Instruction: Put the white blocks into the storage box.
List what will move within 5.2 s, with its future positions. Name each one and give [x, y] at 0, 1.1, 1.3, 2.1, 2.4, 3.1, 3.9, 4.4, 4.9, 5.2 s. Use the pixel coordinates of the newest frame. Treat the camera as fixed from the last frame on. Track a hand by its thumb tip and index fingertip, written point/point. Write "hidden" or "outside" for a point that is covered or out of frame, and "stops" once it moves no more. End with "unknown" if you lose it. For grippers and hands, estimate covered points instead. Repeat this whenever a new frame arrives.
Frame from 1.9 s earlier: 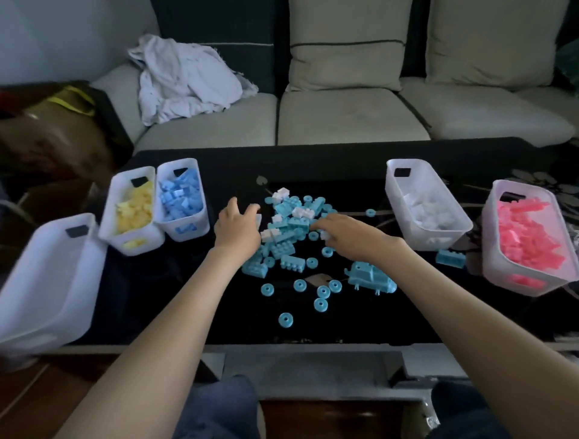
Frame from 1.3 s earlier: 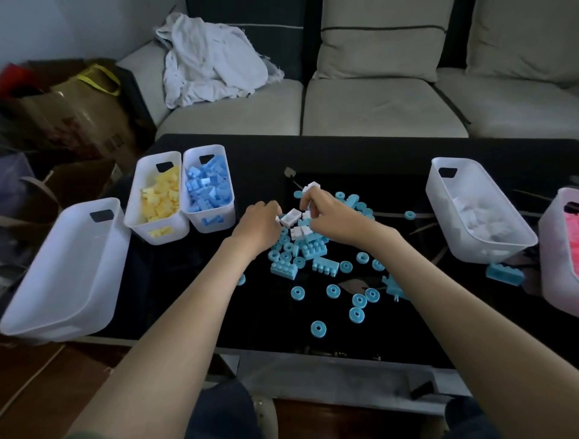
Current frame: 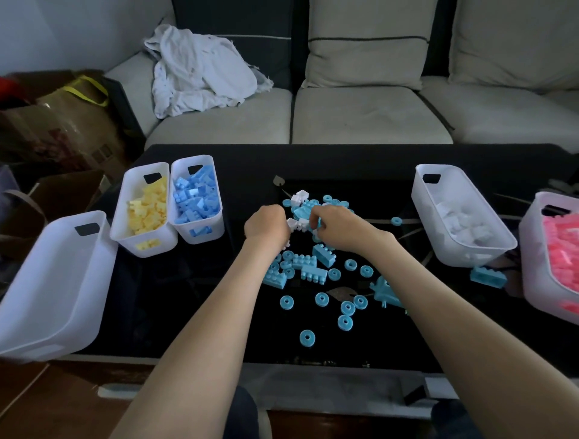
handful of white blocks: [289, 225] [282, 203] [336, 206] [453, 222] hidden hidden hidden hidden hidden hidden
handful of white blocks: [317, 224] [318, 207] [392, 192] [474, 224] hidden hidden hidden hidden hidden hidden
few small white blocks: hidden hidden hidden [302, 224] [302, 224] [303, 223] [298, 196] [282, 194] [290, 194] [315, 198]
few small white blocks: hidden hidden hidden [330, 214] [330, 214] [329, 222] [322, 211] [299, 194] [330, 189] [353, 184]
left hand: [274, 225]/[274, 224] [269, 203]/[268, 210] [322, 204]/[320, 215] [449, 208]/[452, 193] [415, 190]/[433, 180] [307, 224]/[307, 214] [290, 184]/[298, 184] [288, 194]/[279, 192] [299, 197]/[291, 200] [320, 193]/[313, 196]
right hand: [319, 228]/[312, 227] [318, 207]/[308, 210] [395, 187]/[382, 194] [480, 220]/[463, 209] [473, 195]/[456, 182] [330, 221]/[324, 220] [325, 212]/[319, 210] [307, 197]/[292, 185] [318, 207]/[315, 204] [346, 185]/[343, 180]

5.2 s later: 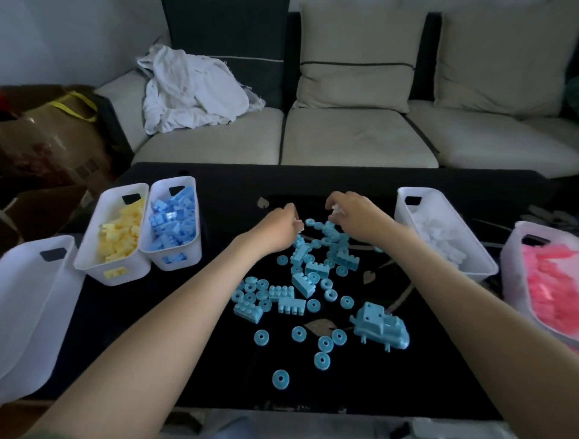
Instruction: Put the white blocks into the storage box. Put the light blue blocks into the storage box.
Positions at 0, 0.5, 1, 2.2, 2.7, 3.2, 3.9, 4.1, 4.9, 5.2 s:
large white storage box: [32, 312] hidden hidden [17, 319] [60, 328] [51, 325] stops
light blue toy vehicle body: [380, 327] [380, 327] [380, 327] [95, 288] [77, 337] stops
few small white blocks: [298, 224] [442, 229] hidden hidden hidden hidden hidden hidden hidden hidden
few small white blocks: [337, 210] [463, 234] hidden hidden hidden hidden hidden hidden hidden hidden
handful of light blue bricks: hidden hidden hidden hidden hidden [253, 307] [293, 247] [309, 248] [108, 232] [25, 296]
handful of light blue bricks: hidden hidden hidden hidden hidden [292, 302] [357, 251] [355, 257] [161, 264] [63, 320]
left hand: [303, 219]/[296, 221] [443, 237]/[441, 230] [439, 248]/[460, 210] outside outside [247, 311]/[253, 286] [296, 247]/[287, 235] [309, 250]/[300, 236] [119, 239]/[117, 225] [38, 297]/[28, 291]
right hand: [330, 211]/[326, 205] [455, 239]/[463, 197] [446, 232]/[442, 198] [53, 309]/[85, 261] [33, 318]/[50, 283] [280, 315]/[287, 297] [350, 255]/[354, 248] [348, 262]/[349, 253] [150, 272]/[157, 261] [54, 330]/[56, 305]

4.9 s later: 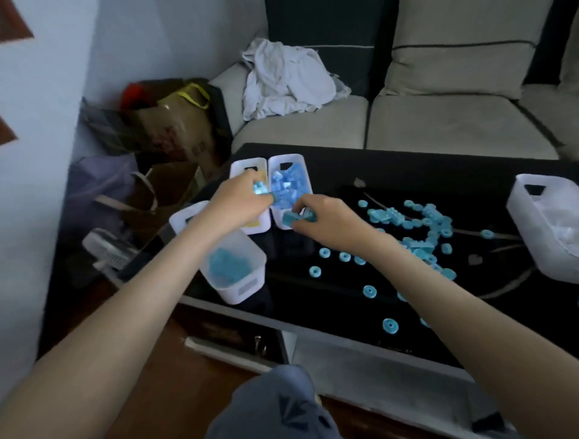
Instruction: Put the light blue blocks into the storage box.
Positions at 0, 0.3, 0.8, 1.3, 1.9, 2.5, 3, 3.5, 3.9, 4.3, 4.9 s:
handful of light blue bricks: [261, 188] [200, 229] hidden hidden hidden hidden hidden hidden hidden hidden hidden
handful of light blue bricks: [299, 216] [226, 249] hidden hidden hidden hidden hidden hidden hidden hidden hidden
bunch of light blue bricks: hidden hidden hidden [376, 216] [393, 216] [398, 220] [361, 199] [203, 237] hidden hidden hidden
bunch of light blue bricks: hidden hidden [402, 254] [396, 254] [411, 240] [405, 243] [390, 235] [212, 233] hidden hidden hidden
few small light blue bricks: hidden hidden hidden hidden hidden hidden hidden [370, 218] [370, 218] [376, 211] [382, 217]
few small light blue bricks: hidden hidden hidden hidden hidden hidden hidden [427, 219] [427, 219] [434, 214] [440, 209]
left hand: [269, 194]/[265, 184] [210, 230]/[200, 226] [229, 223]/[222, 205] [369, 229]/[369, 219] [382, 220]/[387, 209] [398, 216]/[396, 211] [365, 197]/[361, 188] [206, 238]/[199, 231] [234, 214]/[241, 201] [361, 206]/[371, 200] [369, 215]/[373, 216]
right hand: [291, 221]/[295, 214] [223, 254]/[220, 238] [299, 236]/[281, 216] [385, 254]/[381, 244] [408, 248]/[396, 235] [394, 251]/[384, 235] [382, 237]/[379, 227] [222, 237]/[218, 223] [251, 235]/[239, 217] [421, 201]/[413, 193] [439, 210]/[433, 194]

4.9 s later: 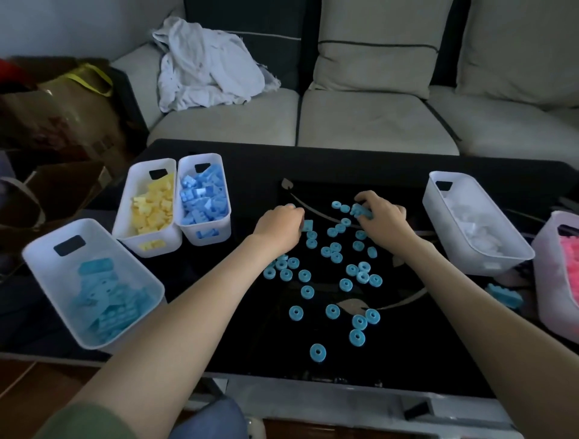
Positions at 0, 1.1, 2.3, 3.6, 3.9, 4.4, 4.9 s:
large white storage box: [92, 284] [92, 284] [92, 284] [77, 312] [67, 320] [89, 330] [89, 330]
few small light blue bricks: [306, 225] [403, 266] [52, 296] hidden hidden hidden hidden
few small light blue bricks: [363, 212] hidden [22, 349] hidden hidden hidden hidden
handful of light blue wheels: hidden hidden hidden hidden hidden [285, 268] [297, 252]
handful of light blue wheels: hidden hidden hidden hidden hidden [359, 287] [349, 270]
left hand: [294, 222]/[299, 222] [400, 256]/[391, 237] [90, 278]/[69, 240] [130, 281]/[161, 255] [140, 267]/[160, 260] [289, 292]/[276, 247] [315, 258]/[311, 242]
right hand: [362, 212]/[357, 195] [501, 298]/[503, 275] [75, 308]/[78, 254] [186, 285]/[155, 263] [236, 279]/[223, 232] [320, 335]/[330, 277] [325, 272]/[335, 246]

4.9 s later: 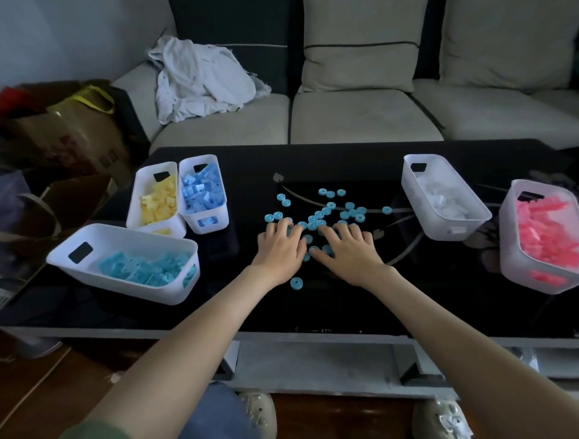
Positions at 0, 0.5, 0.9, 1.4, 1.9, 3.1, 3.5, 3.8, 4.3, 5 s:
handful of light blue wheels: [288, 234] [294, 235] [291, 237] [292, 235] [279, 216] [161, 253] [159, 253] hidden hidden hidden
handful of light blue wheels: [333, 244] [338, 234] [337, 237] [333, 233] [338, 211] [196, 250] [169, 254] hidden hidden hidden
bunch of light blue wheels: hidden hidden hidden hidden hidden hidden hidden [310, 228] [319, 228] [330, 228]
left hand: [303, 237]/[300, 225] [309, 229]/[305, 223] [303, 229]/[292, 230] [299, 225]/[292, 235] [287, 200]/[281, 212] [176, 235]/[158, 257] [162, 217]/[174, 228] [154, 209]/[164, 225] [255, 205]/[257, 207] [319, 240]/[310, 223]
right hand: [313, 248]/[321, 226] [326, 235]/[332, 228] [325, 230]/[333, 235] [328, 227]/[335, 232] [335, 203]/[343, 210] [194, 248]/[211, 256] [153, 260]/[165, 245] [188, 245]/[176, 242] [297, 223]/[296, 196] [316, 229]/[309, 217]

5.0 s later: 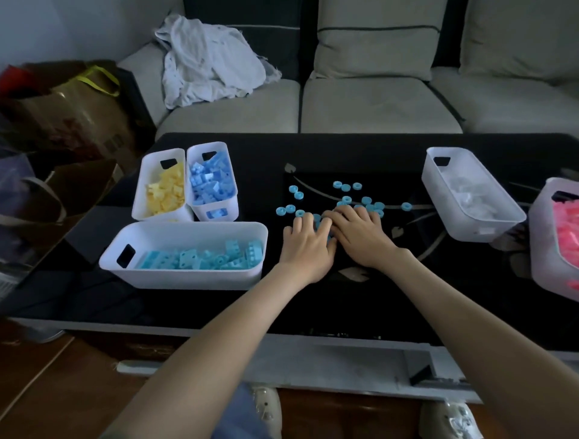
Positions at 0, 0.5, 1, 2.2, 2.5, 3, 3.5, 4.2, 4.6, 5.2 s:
bunch of light blue wheels: [312, 231] [313, 241] [316, 241] [167, 241] hidden hidden hidden hidden hidden hidden
bunch of light blue wheels: [348, 224] [353, 232] [356, 234] [182, 237] hidden hidden hidden hidden hidden hidden
several light blue wheels: hidden hidden hidden [334, 214] [334, 214] [334, 214] [326, 210] [327, 218] [328, 221] [326, 203]
left hand: [334, 236]/[324, 218] [325, 232]/[312, 233] [326, 231]/[314, 234] [183, 230]/[186, 239] [191, 209]/[193, 219] [347, 227]/[327, 199] [342, 209]/[335, 199] [344, 210]/[330, 213] [346, 207]/[333, 221] [339, 182]/[333, 202]
right hand: [331, 224]/[324, 211] [332, 225]/[341, 228] [342, 222]/[350, 231] [173, 224]/[188, 238] [237, 208]/[228, 209] [354, 235]/[374, 204] [345, 210]/[342, 195] [354, 207]/[363, 214] [350, 203]/[361, 210] [359, 191]/[358, 188]

